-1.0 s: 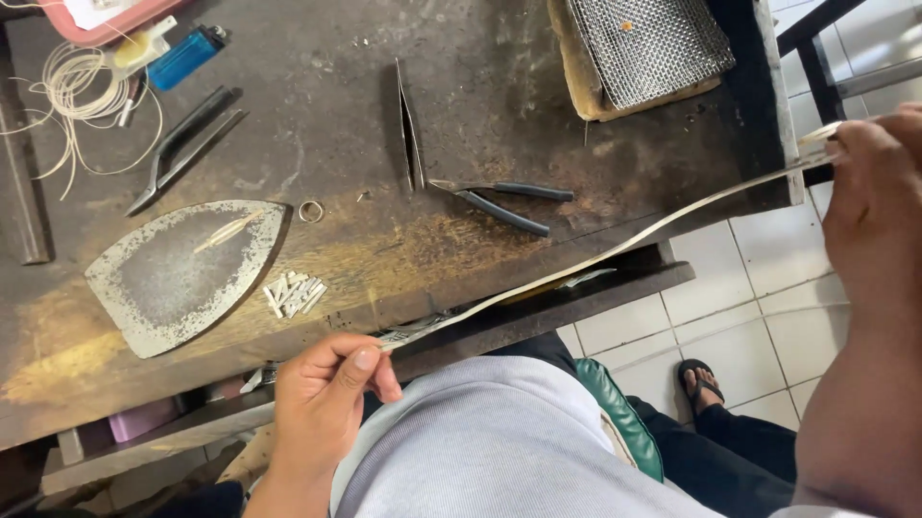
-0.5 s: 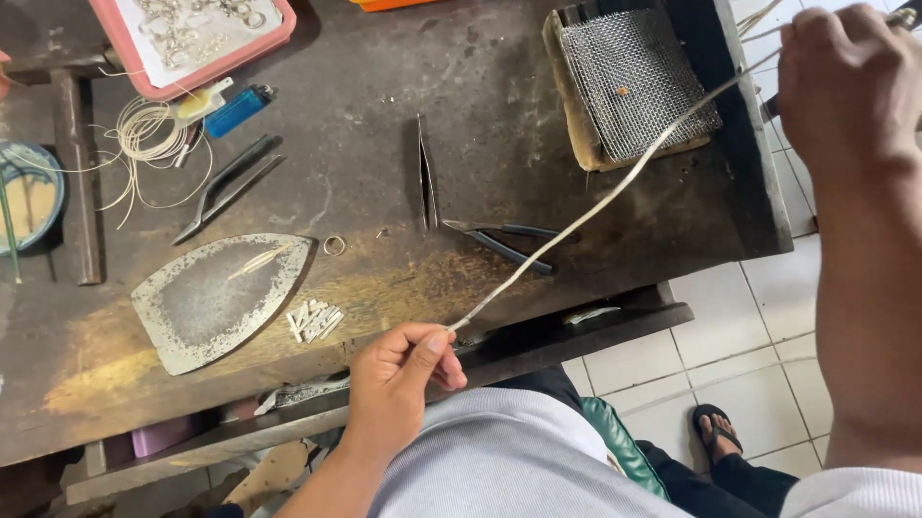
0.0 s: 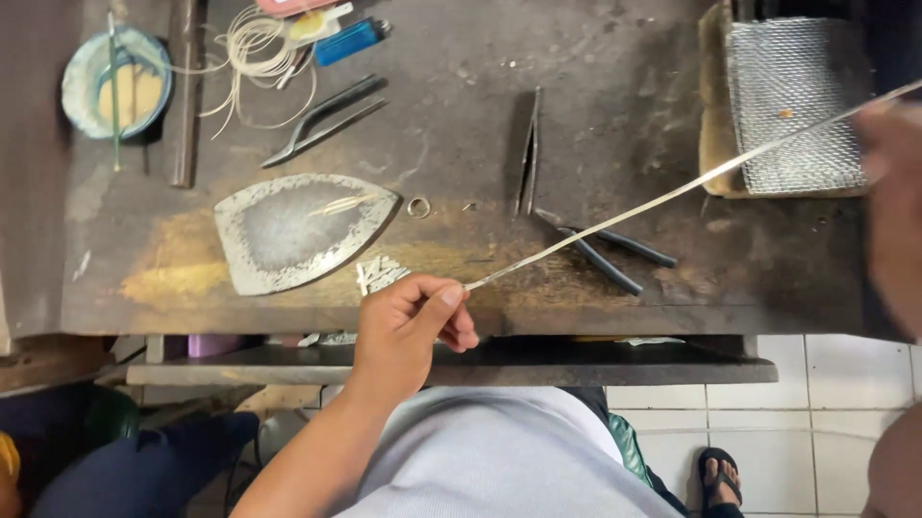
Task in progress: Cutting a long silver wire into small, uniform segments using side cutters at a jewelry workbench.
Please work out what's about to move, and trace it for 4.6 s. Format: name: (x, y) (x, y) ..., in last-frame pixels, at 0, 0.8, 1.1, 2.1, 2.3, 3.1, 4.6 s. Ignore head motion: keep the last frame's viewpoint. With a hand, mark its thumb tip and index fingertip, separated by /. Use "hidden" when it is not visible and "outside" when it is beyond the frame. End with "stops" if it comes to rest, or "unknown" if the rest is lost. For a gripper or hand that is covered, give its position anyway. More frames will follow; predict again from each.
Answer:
long flat silver wire: (694, 183) (617, 187) (588, 180) (583, 191) (589, 194) (572, 205) (578, 212)
left hand: (456, 290)/(465, 305) (373, 208)/(392, 214) (384, 216)/(403, 224) (400, 225)/(421, 224) (386, 226)/(410, 226) (401, 242)/(418, 245) (396, 244)/(421, 243)

